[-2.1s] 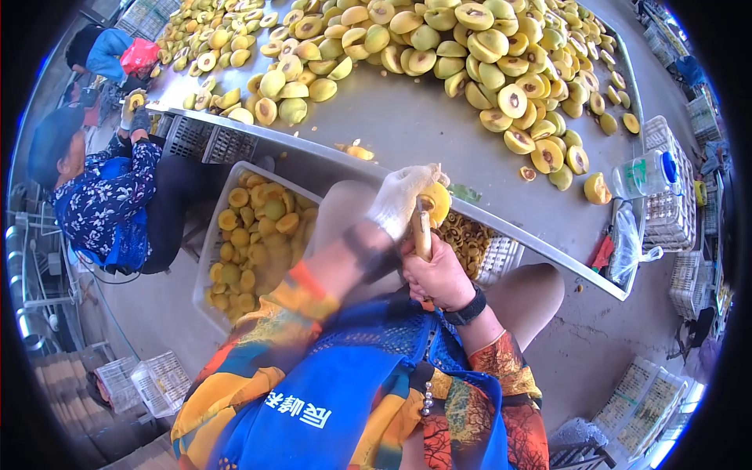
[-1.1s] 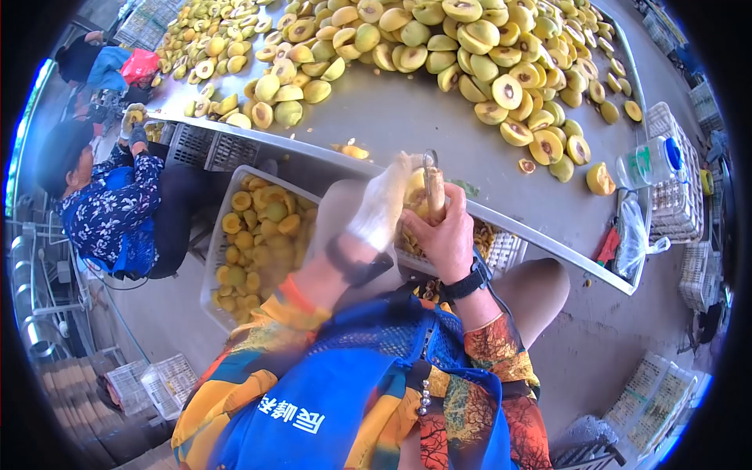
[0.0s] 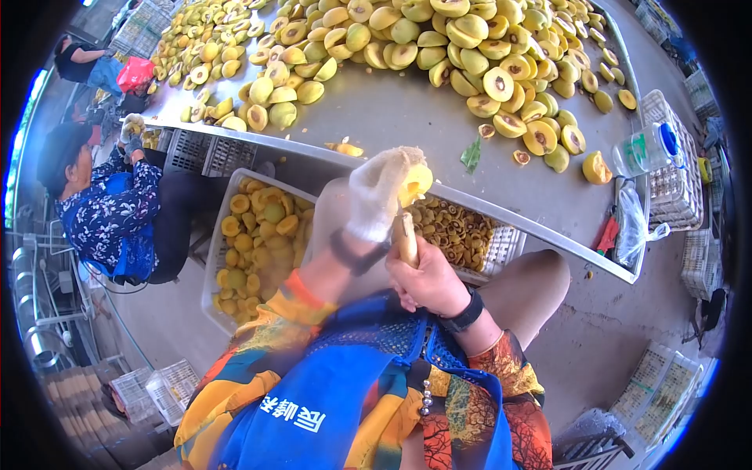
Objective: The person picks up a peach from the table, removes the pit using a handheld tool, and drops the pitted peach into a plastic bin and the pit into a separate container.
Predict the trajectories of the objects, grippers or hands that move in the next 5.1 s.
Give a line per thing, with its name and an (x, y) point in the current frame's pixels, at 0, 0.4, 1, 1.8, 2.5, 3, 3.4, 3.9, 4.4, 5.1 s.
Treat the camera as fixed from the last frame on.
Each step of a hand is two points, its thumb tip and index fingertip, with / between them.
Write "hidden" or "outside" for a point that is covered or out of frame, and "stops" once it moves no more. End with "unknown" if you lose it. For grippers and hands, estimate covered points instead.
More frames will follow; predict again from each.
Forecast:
wooden-handled pitting tool: (407, 237) (426, 240) (411, 217) (478, 225) (505, 189) (448, 215) (431, 227) (432, 231) (431, 251) (518, 251)
yellow peach half: (412, 182) (377, 160) (412, 187) hidden hidden hidden hidden hidden hidden hidden
yellow peach half: (483, 106) (483, 106) (483, 106) (485, 105) (465, 181) (437, 182) (435, 198) (437, 201) (326, 177) hidden
left hand: (399, 154)/(415, 156) (341, 127)/(372, 133) (388, 155)/(413, 168) (488, 109)/(473, 90) (480, 192)/(470, 148) (424, 156)/(434, 156) (432, 164)/(438, 166) (438, 171)/(444, 178) (326, 146)/(333, 155) (520, 142)/(522, 130)
right hand: (389, 262)/(394, 261) (431, 252)/(433, 242) (405, 227)/(410, 206) (473, 239)/(483, 222) (483, 189)/(480, 175) (436, 231)/(451, 223) (423, 248)/(435, 242) (419, 258)/(418, 250) (429, 267)/(434, 258) (504, 259)/(510, 248)

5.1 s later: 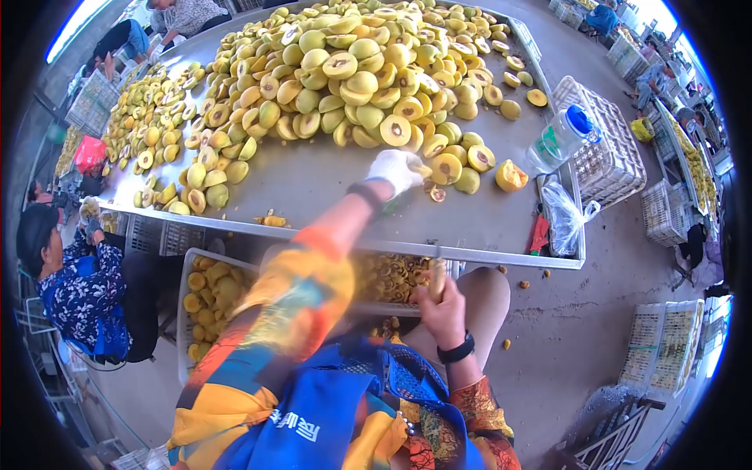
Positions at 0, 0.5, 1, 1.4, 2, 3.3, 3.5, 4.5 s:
wooden-handled pitting tool: (437, 277) (376, 243) (358, 265) (349, 281) (359, 279) (345, 285) (336, 288) (407, 267)
yellow peach half: (418, 169) (351, 237) (347, 241) (350, 247) (352, 250) (358, 257) (331, 259) hidden
yellow peach half: hidden (371, 171) (371, 171) (371, 171) (371, 171) (371, 171) (371, 171) (370, 193)
left hand: (419, 179)/(420, 166) (346, 229)/(349, 213) (330, 224)/(343, 220) (326, 219)/(347, 222) (340, 230)/(359, 234) (349, 230)/(362, 237) (310, 236)/(328, 238) (365, 175)/(378, 178)
right hand: (424, 288)/(429, 277) (356, 246)/(366, 234) (350, 282)/(361, 271) (345, 299)/(355, 286) (352, 297)/(362, 290) (336, 307)/(332, 298) (331, 313)/(326, 304) (394, 279)/(408, 260)

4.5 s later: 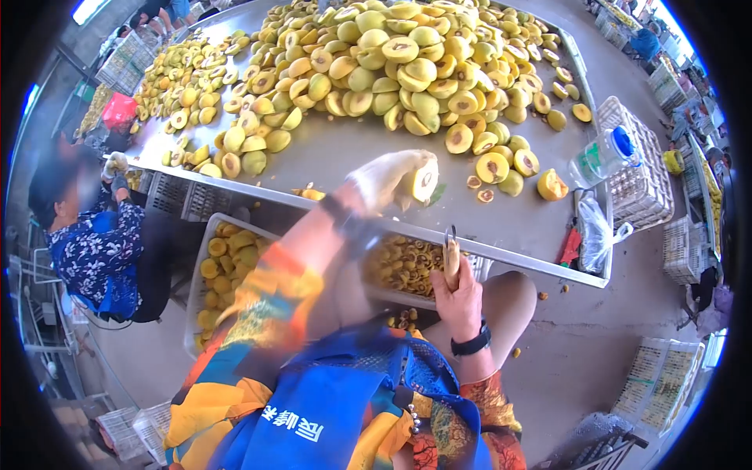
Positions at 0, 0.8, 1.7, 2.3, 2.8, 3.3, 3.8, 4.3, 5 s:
wooden-handled pitting tool: (451, 260) (400, 260) (387, 266) (390, 258) (382, 265) (379, 267) (371, 275) (363, 276) (396, 284)
yellow peach half: (422, 180) (396, 230) (388, 234) (385, 229) (392, 240) (386, 241) (383, 249) (381, 240) hidden
left hand: (425, 160)/(434, 165) (383, 213)/(398, 212) (383, 208)/(390, 214) (371, 186)/(390, 201) (395, 212)/(402, 222) (393, 209)/(401, 227) (390, 217)/(393, 232) (384, 223)/(388, 230) (216, 293)/(213, 297)
right hand: (437, 270)/(453, 253) (394, 279)/(406, 276) (378, 279)/(388, 279) (381, 272)/(386, 268) (371, 285)/(374, 281) (364, 295)/(365, 285) (358, 302)/(357, 291) (349, 304)/(345, 295) (391, 304)/(403, 295)

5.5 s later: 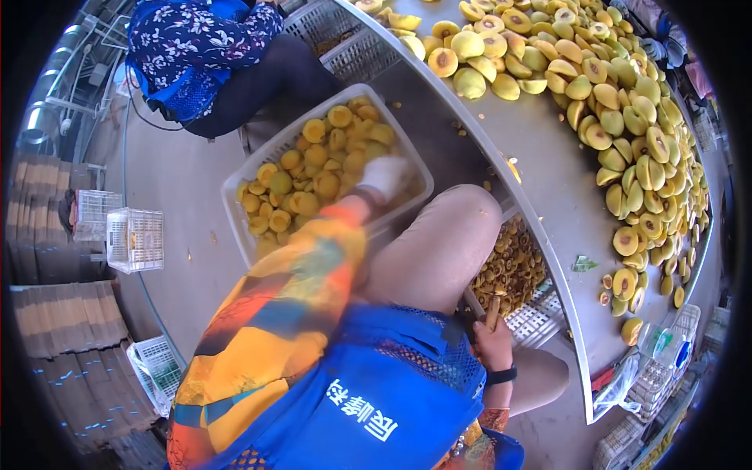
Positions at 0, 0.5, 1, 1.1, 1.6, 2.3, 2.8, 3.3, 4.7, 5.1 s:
wooden-handled pitting tool: (492, 311) (513, 281) (505, 294) (504, 293) (513, 293) (496, 304) (488, 300) (497, 305) (493, 300) (491, 297)
left hand: (404, 178)/(404, 170) (305, 247)/(307, 233) (318, 236)/(319, 230) (317, 231)/(317, 227) (270, 249)/(267, 243) (280, 271)/(282, 267) (294, 262)/(290, 260) (303, 254)/(299, 242) (364, 213)/(358, 211) (373, 212)/(369, 211)
right hand: (479, 324)/(486, 317) (502, 292)/(515, 283) (493, 303)/(505, 293) (492, 302)/(503, 295) (501, 301)/(510, 300) (483, 312)/(494, 307) (475, 307)/(485, 306) (484, 312)/(494, 310) (480, 304)/(490, 304) (478, 304)/(489, 304)

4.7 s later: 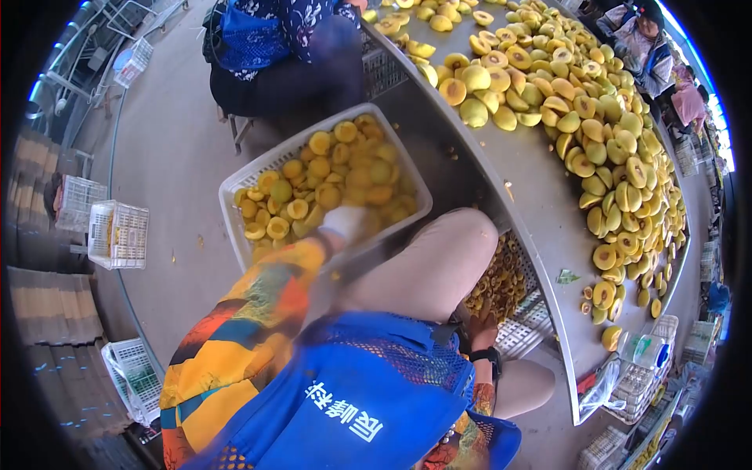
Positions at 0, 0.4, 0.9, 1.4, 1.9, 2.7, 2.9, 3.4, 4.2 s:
left hand: (370, 225)/(363, 223) (378, 224)/(373, 224) (375, 230)/(371, 229) (393, 221)/(392, 218) (407, 214)/(403, 214) (416, 202)/(412, 205) (416, 202)/(413, 205) (393, 194)/(391, 195) (412, 203)/(411, 201)
right hand: (472, 314)/(481, 314) (469, 315)/(479, 315) (466, 311)/(478, 308) (475, 310)/(484, 309) (473, 309)/(484, 307) (474, 310)/(484, 310) (472, 304)/(482, 303) stops

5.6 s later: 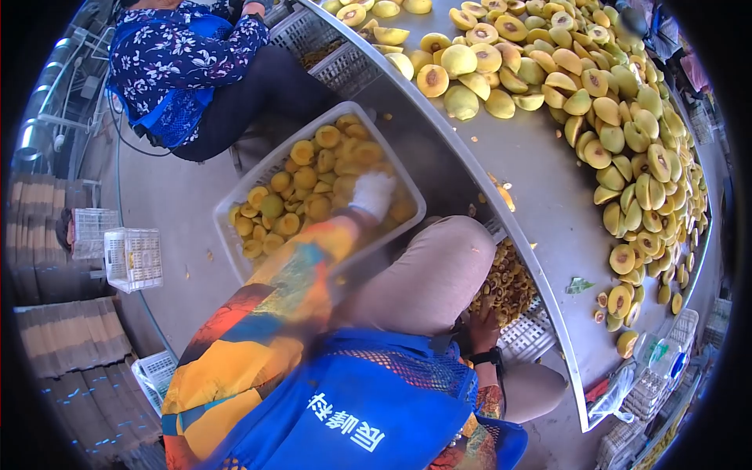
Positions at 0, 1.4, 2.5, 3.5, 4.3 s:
wooden-handled pitting tool: (485, 308) (627, 334) (676, 159) (559, 386) (563, 372)
yellow peach half: hidden hidden hidden (611, 279) (555, 370)
heap of peach halves: (637, 164) (637, 164) (628, 180) (629, 263) (629, 263)
left hand: (391, 195)/(388, 186) (664, 214)/(676, 192) (659, 144)/(656, 134) (614, 293)/(620, 265) (574, 371)/(574, 358)
right hand: (472, 311)/(484, 309) (614, 340)/(624, 330) (671, 163)/(673, 170) (548, 383)/(557, 380) (551, 369)/(558, 357)

